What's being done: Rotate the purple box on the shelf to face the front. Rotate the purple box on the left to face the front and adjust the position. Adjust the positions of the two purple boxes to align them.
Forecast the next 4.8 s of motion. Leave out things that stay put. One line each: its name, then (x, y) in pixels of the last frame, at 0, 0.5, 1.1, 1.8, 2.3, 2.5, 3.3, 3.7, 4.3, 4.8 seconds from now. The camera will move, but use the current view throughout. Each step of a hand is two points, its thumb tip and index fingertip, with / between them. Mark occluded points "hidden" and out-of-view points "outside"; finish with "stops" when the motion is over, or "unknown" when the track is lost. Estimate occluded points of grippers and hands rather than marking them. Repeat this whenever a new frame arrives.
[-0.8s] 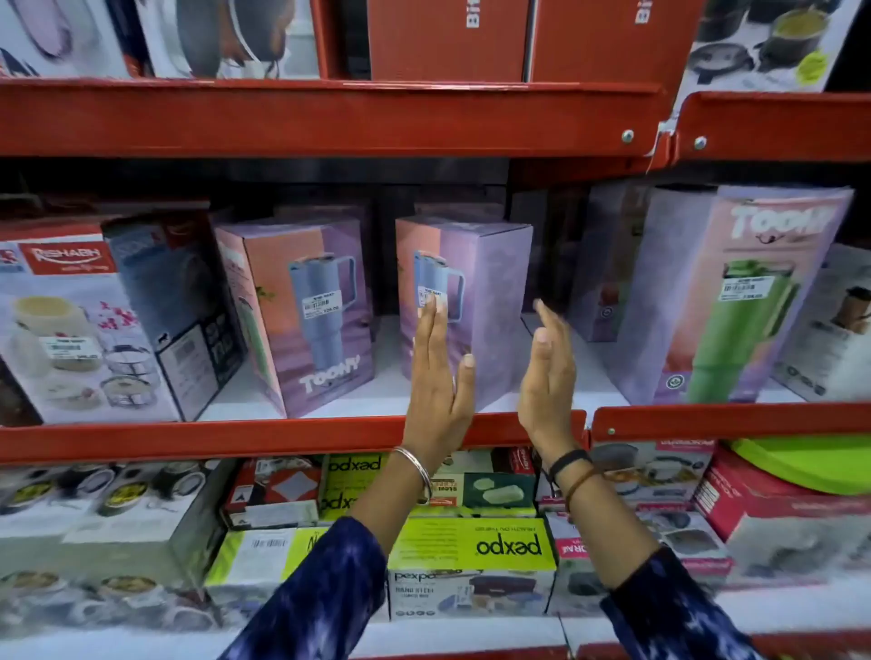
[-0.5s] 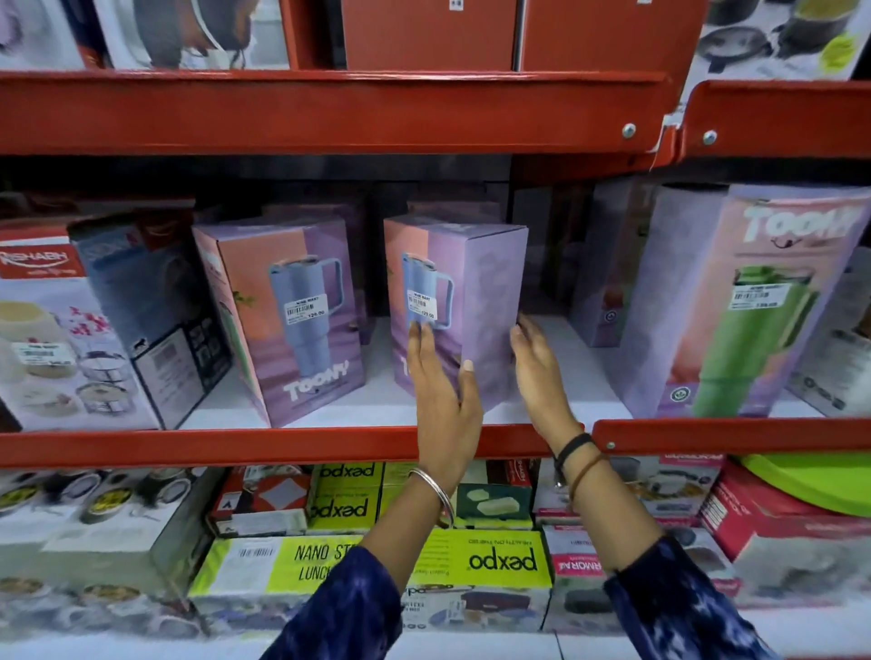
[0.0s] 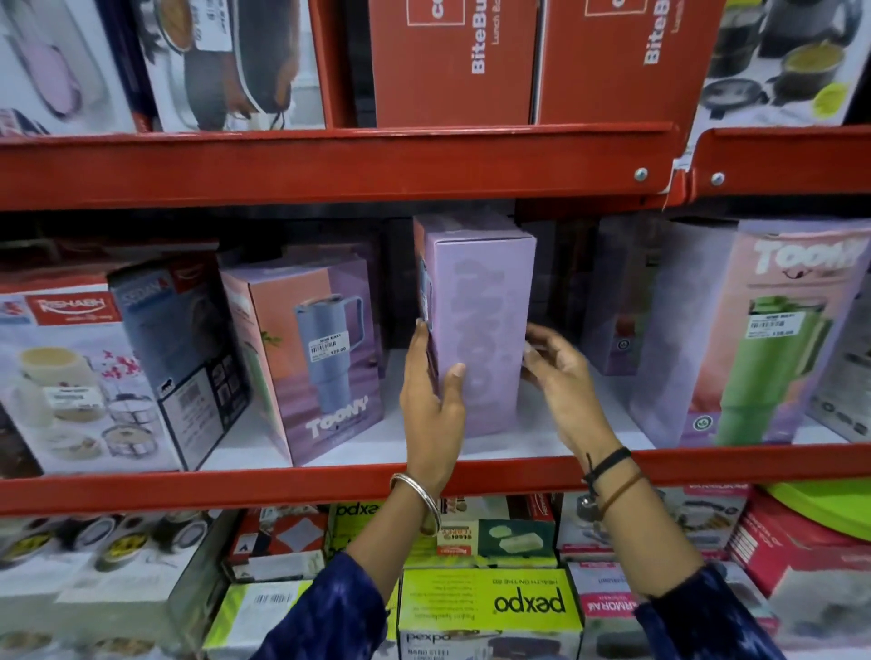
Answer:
purple Toony tumbler box: (474, 327) (478, 328) (485, 342) stops
purple Toony tumbler box: (308, 357) (308, 357) (308, 357) (308, 357) (304, 351) (310, 352) (324, 336) (297, 340) (299, 353) (283, 370)
left hand: (460, 358)/(423, 315) (452, 350)/(434, 311) (444, 350)/(423, 315) (345, 370)/(338, 331) (241, 361)/(232, 333) (246, 360)/(258, 340) (198, 319)/(228, 300) (164, 334)/(237, 311) (187, 366)/(234, 333) (141, 398)/(212, 351)
right hand: (520, 343)/(513, 321) (509, 347)/(533, 303) (531, 359)/(538, 335) (448, 366)/(462, 333) (261, 396)/(324, 353) (264, 405)/(322, 359) (284, 380)/(371, 322) (324, 380)/(355, 324) (364, 364)/(361, 361) (372, 390)/(357, 376)

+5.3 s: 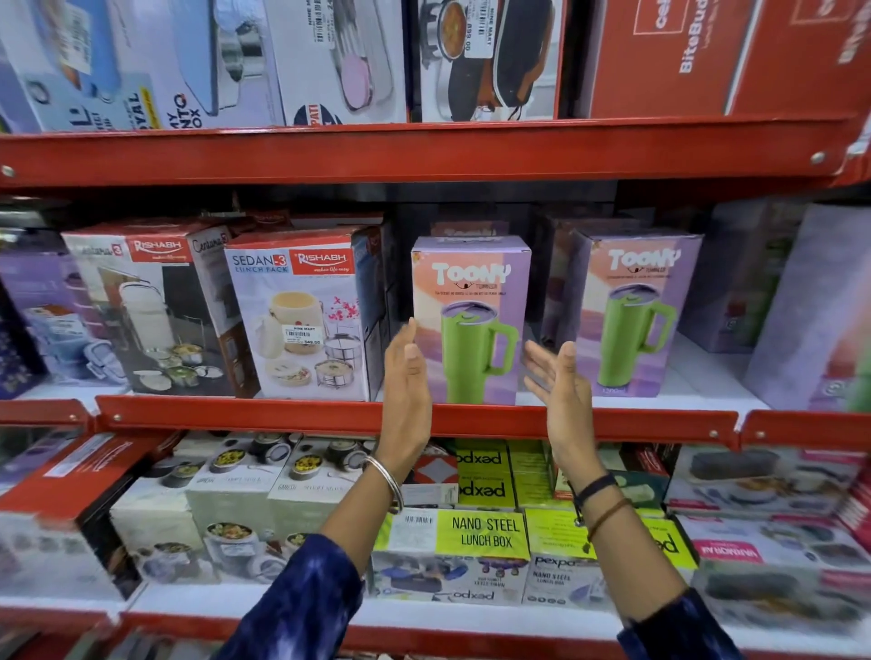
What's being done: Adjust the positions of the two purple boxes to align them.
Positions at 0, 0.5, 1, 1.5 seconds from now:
left hand: (413, 341)/(416, 313) (561, 334)/(568, 315) (588, 319)/(577, 317) (585, 342)/(579, 330)
right hand: (566, 348)/(525, 341) (724, 330)/(704, 318) (728, 328)/(676, 328) (757, 351)/(688, 346)

